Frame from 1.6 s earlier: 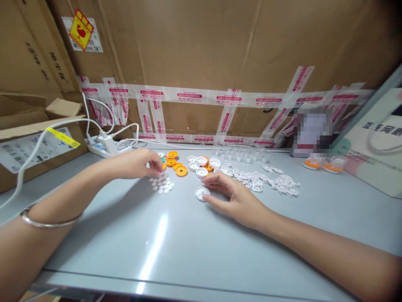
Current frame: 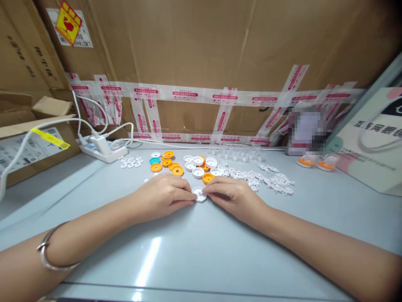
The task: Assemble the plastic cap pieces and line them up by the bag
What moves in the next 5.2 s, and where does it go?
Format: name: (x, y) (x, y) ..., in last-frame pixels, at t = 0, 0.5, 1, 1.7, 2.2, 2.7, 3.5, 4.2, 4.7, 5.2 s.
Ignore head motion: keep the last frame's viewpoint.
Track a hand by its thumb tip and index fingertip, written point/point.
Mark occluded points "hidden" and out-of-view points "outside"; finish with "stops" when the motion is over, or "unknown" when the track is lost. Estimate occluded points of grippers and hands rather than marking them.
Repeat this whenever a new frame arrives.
white round plastic base: (200, 195) (200, 195) (202, 191) (201, 195) (201, 200) (202, 201) (204, 199) (199, 191) (198, 187) (198, 186)
left hand: (192, 200)/(198, 200) (191, 199)/(197, 201) (191, 195)/(199, 196) (199, 201)/(199, 189) (198, 201)/(201, 196) (201, 203)/(204, 201) (201, 203)/(205, 201) (196, 194)/(200, 190) (195, 193)/(197, 178) (196, 181)/(197, 171)
right hand: (210, 193)/(202, 196) (213, 194)/(202, 197) (207, 196)/(198, 189) (205, 198)/(201, 190) (208, 194)/(202, 196) (209, 199)/(206, 198) (209, 198)/(205, 197) (221, 157)/(221, 163) (218, 173)/(216, 177) (214, 166)/(214, 175)

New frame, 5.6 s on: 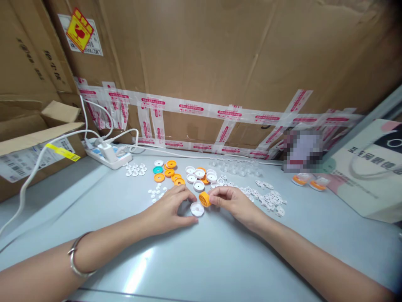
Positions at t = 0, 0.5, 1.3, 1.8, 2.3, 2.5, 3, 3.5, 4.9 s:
white round plastic base: (197, 209) (196, 209) (194, 210) (194, 212) (194, 212) (194, 212) hidden hidden (203, 216)
orange round plastic cap: (205, 200) (201, 202) (197, 207) (197, 208) (196, 209) (196, 209) (198, 207) (199, 207) (203, 210)
left hand: (196, 220)/(198, 205) (196, 217)/(198, 205) (199, 218)/(197, 205) (196, 219)/(195, 205) (198, 217)/(195, 207) (199, 217)/(196, 207) (202, 219)/(199, 204) (202, 214)/(202, 203) (204, 191)/(208, 180)
right hand: (206, 198)/(208, 203) (207, 203)/(206, 207) (207, 211)/(200, 215) (206, 212)/(196, 213) (203, 216)/(195, 214) (202, 217)/(195, 214) (204, 212)/(200, 206) (231, 181)/(227, 179) (233, 184)/(229, 185)

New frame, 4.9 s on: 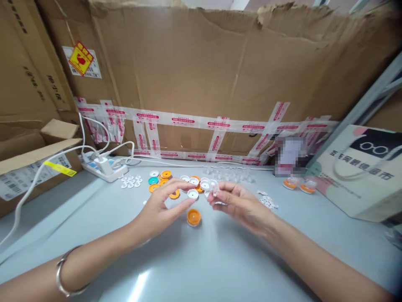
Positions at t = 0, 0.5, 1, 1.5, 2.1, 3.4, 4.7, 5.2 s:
white plastic stem holder: (212, 190) (198, 194) (186, 185) (187, 185) (199, 200) (199, 199) (203, 193) (237, 174)
white perforated plastic basket: hidden hidden hidden (237, 182) (202, 198) (202, 197) (205, 190) (239, 169)
left hand: (193, 199)/(197, 188) (203, 198)/(204, 186) (190, 190)/(191, 178) (191, 190)/(192, 178) (198, 203)/(203, 196) (199, 203)/(203, 200) (205, 200)/(208, 210) (214, 203)/(220, 203)
right hand: (217, 191)/(215, 192) (200, 199)/(199, 199) (245, 193)/(245, 193) (236, 182)/(241, 183) (203, 193)/(207, 192) (199, 201)/(205, 193) (207, 198)/(203, 187) (243, 172)/(242, 166)

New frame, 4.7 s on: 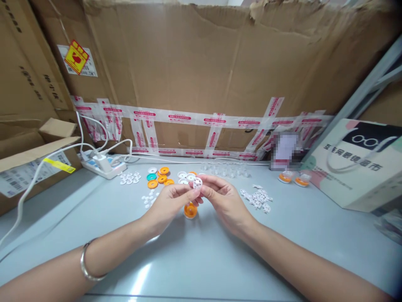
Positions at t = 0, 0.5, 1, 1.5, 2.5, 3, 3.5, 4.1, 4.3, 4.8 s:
white plastic stem holder: (196, 185) (229, 166) (217, 176) (199, 193) (193, 195) (192, 198) (193, 198) (187, 194) (188, 203) (189, 204)
white perforated plastic basket: (198, 182) (231, 162) (217, 173) (199, 192) (195, 194) (194, 197) (195, 197) (186, 193) (188, 200) (189, 202)
white perforated plastic basket: hidden (213, 194) (196, 176) (188, 187) (191, 192) (190, 197) (188, 195) (185, 192) (187, 199) (188, 202)
left hand: (198, 191)/(201, 201) (209, 196)/(215, 196) (201, 189)/(195, 187) (189, 189)/(195, 184) (188, 195)/(198, 189) (188, 199)/(198, 195) (191, 202)/(198, 197) (188, 197)/(192, 191) (187, 202)/(194, 197) (189, 205)/(195, 203)
right hand: (199, 188)/(196, 179) (234, 164)/(234, 159) (222, 173)/(218, 168) (201, 189)/(196, 187) (196, 199)/(192, 187) (195, 203)/(192, 193) (192, 201)/(190, 195) (197, 202)/(198, 188) (191, 221)/(191, 199) (190, 217)/(192, 199)

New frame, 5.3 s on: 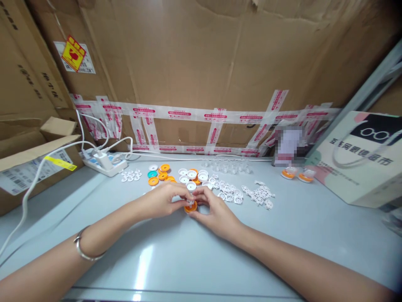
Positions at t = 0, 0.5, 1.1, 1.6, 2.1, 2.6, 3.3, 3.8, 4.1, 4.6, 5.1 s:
white round plastic base: (190, 211) (190, 211) (191, 209) (194, 191) (190, 195) (191, 200) (192, 200) (192, 195) (192, 197) (187, 188) (186, 189)
orange round plastic cap: (190, 206) (190, 206) (192, 204) (196, 187) (192, 192) (193, 197) (195, 197) (195, 192) (194, 194) (187, 183) (186, 184)
white plastic stem holder: (190, 202) (190, 202) (192, 197) (203, 181) (200, 187) (202, 194) (202, 195) (202, 190) (199, 191) (189, 175) (188, 176)
white perforated plastic basket: (190, 200) (190, 200) (193, 196) (204, 180) (202, 186) (204, 192) (203, 194) (203, 189) (201, 190) (190, 173) (189, 173)
white perforated plastic basket: hidden hidden (192, 194) (203, 179) (201, 184) (203, 191) (203, 192) (203, 187) (200, 188) (188, 172) (187, 172)
clear plastic cup: hidden hidden hidden hidden hidden hidden hidden hidden hidden (251, 166) (261, 153)
left hand: (190, 204)/(193, 205) (189, 202)/(193, 206) (186, 201)/(194, 191) (195, 197)/(190, 186) (191, 195)/(191, 191) (192, 201)/(192, 197) (196, 205)/(189, 199) (195, 199)/(197, 188) (197, 204)/(195, 189) (186, 186)/(190, 180) (183, 186)/(187, 183)
right hand: (190, 214)/(192, 197) (190, 215)/(193, 197) (190, 209)/(197, 192) (200, 194)/(200, 176) (194, 199)/(191, 187) (195, 204)/(191, 191) (194, 208)/(193, 194) (194, 201)/(199, 189) (193, 204)/(202, 195) (247, 163)/(251, 159) (256, 155)/(261, 152)

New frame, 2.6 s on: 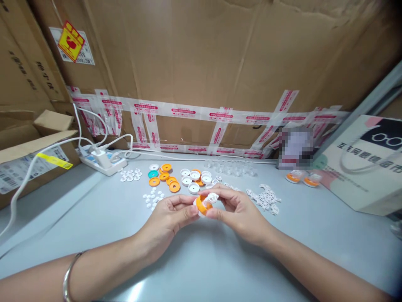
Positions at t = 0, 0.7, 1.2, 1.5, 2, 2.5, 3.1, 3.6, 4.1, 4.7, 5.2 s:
white round plastic base: (199, 207) (200, 207) (200, 201) (200, 204) (195, 193) (195, 196) (195, 203) (195, 204) (195, 206) (196, 207) (190, 200)
orange round plastic cap: (202, 205) (203, 204) (203, 199) (202, 201) (194, 188) (194, 190) (196, 196) (196, 197) (195, 199) (196, 200) (192, 195)
white plastic stem holder: (210, 200) (210, 201) (210, 196) (207, 197) (196, 178) (195, 180) (197, 185) stops
white perforated plastic basket: (212, 198) (211, 199) (211, 194) (208, 195) (196, 176) (196, 177) (198, 183) (198, 184) (198, 185) stops
white perforated plastic basket: (211, 196) (211, 198) (211, 192) (208, 193) (195, 175) (195, 176) hidden hidden hidden hidden hidden
clear plastic cup: hidden hidden hidden hidden (257, 168) (270, 156) (204, 167) (197, 182) (197, 185) stops
left hand: (200, 208)/(199, 203) (204, 212)/(195, 204) (203, 206)/(204, 193) (204, 211)/(202, 194) (193, 191)/(196, 183) (190, 192)/(193, 188) (191, 198)/(201, 192) (191, 197)/(201, 192) (191, 200)/(203, 193) (196, 205)/(205, 194) (196, 203)/(199, 190)
right hand: (203, 212)/(198, 197) (201, 215)/(200, 199) (202, 209)/(206, 194) (202, 212)/(210, 200) (254, 166)/(257, 161) (265, 158)/(269, 154) (211, 163)/(208, 158) (206, 177)/(201, 170) (205, 181)/(201, 175) (204, 193)/(200, 188) (200, 193)/(203, 187)

